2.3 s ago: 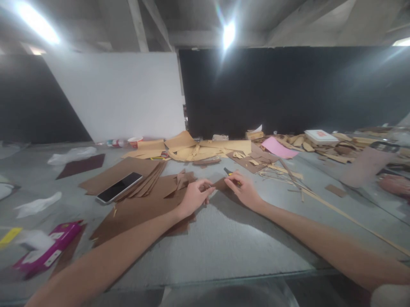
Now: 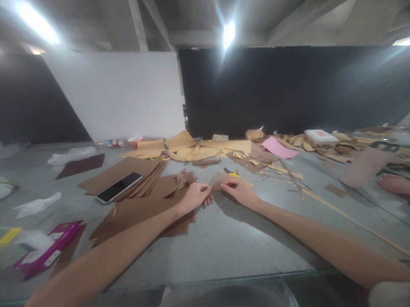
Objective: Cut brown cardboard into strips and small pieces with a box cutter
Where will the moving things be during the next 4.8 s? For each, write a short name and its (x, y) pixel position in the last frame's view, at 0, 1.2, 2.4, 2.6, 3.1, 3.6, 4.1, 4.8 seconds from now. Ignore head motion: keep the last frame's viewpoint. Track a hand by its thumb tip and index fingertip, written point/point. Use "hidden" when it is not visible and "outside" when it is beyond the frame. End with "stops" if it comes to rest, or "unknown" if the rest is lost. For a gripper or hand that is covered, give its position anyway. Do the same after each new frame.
small brown cardboard piece: (217, 185) (218, 183) (230, 177) stops
left hand: (216, 187)/(212, 199) (218, 189)/(214, 196) (220, 186)/(218, 195) (219, 186)/(218, 194) (213, 180)/(216, 191) (221, 188)/(217, 195) (218, 188)/(216, 201) (220, 189)/(217, 200)

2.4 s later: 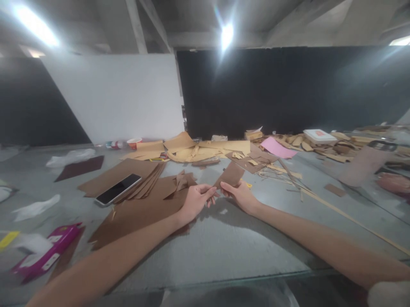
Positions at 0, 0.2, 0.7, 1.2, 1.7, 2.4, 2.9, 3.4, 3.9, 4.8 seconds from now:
left hand: (219, 187)/(217, 196) (219, 187)/(217, 195) (212, 181)/(215, 191) (220, 189)/(216, 195) (218, 189)/(215, 202) (220, 190)/(216, 201) (220, 190)/(220, 200) (219, 188)/(217, 200) (219, 187)/(216, 201) (203, 195)/(216, 183)
right hand: (221, 184)/(224, 191) (221, 184)/(223, 190) (221, 183)/(224, 190) (222, 182)/(225, 190) (222, 181)/(225, 189) (221, 184)/(225, 191) (218, 187)/(223, 196) (219, 185)/(223, 195) (220, 183)/(221, 196) (230, 174)/(223, 185)

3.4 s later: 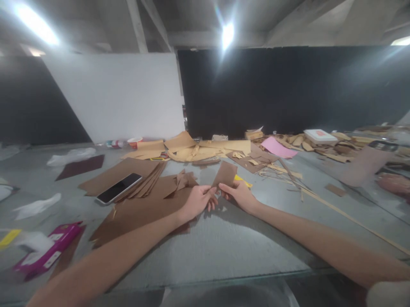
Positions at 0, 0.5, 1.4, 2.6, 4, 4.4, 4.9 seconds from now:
left hand: (219, 187)/(217, 199) (219, 187)/(216, 200) (203, 194)/(217, 183) (218, 188)/(214, 198) (216, 185)/(214, 194) (217, 187)/(214, 197) (215, 185)/(213, 196)
right hand: (219, 185)/(224, 195) (220, 183)/(222, 195) (230, 174)/(223, 184) (229, 174)/(237, 187) (220, 182)/(225, 192) (218, 185)/(219, 193) (222, 181)/(228, 192)

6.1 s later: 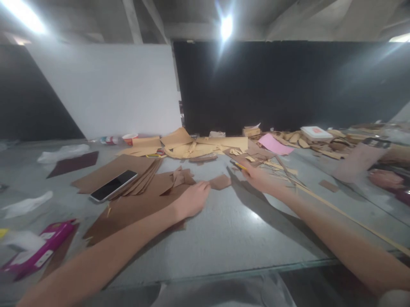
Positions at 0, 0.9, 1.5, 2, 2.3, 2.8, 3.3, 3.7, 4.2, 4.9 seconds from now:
small brown cardboard piece: (220, 182) (220, 180) (221, 180) (221, 180) (221, 180) (221, 180) (220, 180) (219, 181) (221, 195) (222, 190)
yellow box cutter: (241, 167) (222, 188) (220, 189) (221, 191) (221, 190) (223, 191) (229, 197) (241, 191) (231, 169) (230, 174)
left hand: (200, 198)/(213, 190) (203, 194)/(218, 188) (200, 193)/(213, 189) (199, 194)/(213, 189) (199, 195)/(214, 188) (200, 195)/(212, 190) (199, 196)/(212, 190) (199, 196)/(212, 189) (206, 195)/(211, 198) (214, 197)/(211, 191)
right hand: (243, 172)/(237, 166) (228, 201)/(219, 187) (227, 199)/(218, 183) (229, 199)/(218, 181) (229, 198)/(217, 181) (234, 199)/(221, 188) (243, 206)/(224, 188) (248, 197)/(233, 183) (237, 176)/(230, 163) (233, 183)/(222, 179)

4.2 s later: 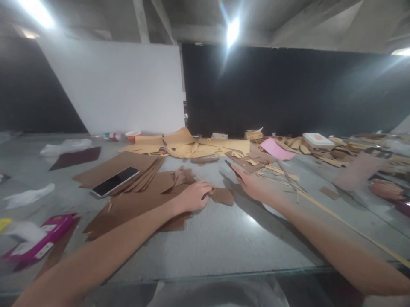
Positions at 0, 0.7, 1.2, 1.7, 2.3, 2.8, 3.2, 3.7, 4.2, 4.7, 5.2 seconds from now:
left hand: (206, 195)/(212, 198) (215, 198)/(212, 191) (219, 197)/(218, 190) (221, 198)/(216, 205) (222, 199)/(219, 204) (221, 198)/(218, 202) (222, 198)/(218, 203) (222, 197)/(219, 203) (223, 196)/(219, 202) (224, 204)/(222, 193) (223, 205)/(217, 205)
right hand: (238, 178)/(232, 165) (234, 184)/(223, 180) (224, 189)/(223, 191) (227, 186)/(224, 193) (229, 182)/(233, 185) (231, 181)/(232, 182) (232, 180)/(235, 182) (234, 179)/(236, 181) (235, 179)/(235, 181) (227, 192)/(225, 198) (221, 204)/(225, 207)

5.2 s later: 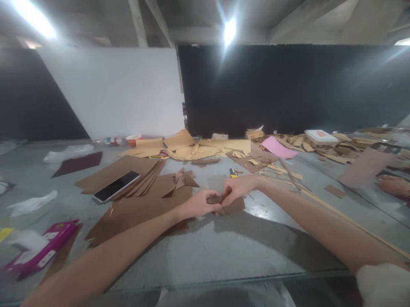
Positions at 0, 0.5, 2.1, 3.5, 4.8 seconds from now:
small brown cardboard piece: (229, 204) (229, 207) (227, 209) (226, 209) (223, 194)
left hand: (225, 208)/(219, 207) (223, 197)/(216, 208) (221, 199)/(219, 211) (219, 199)/(219, 211) (216, 188)/(214, 197)

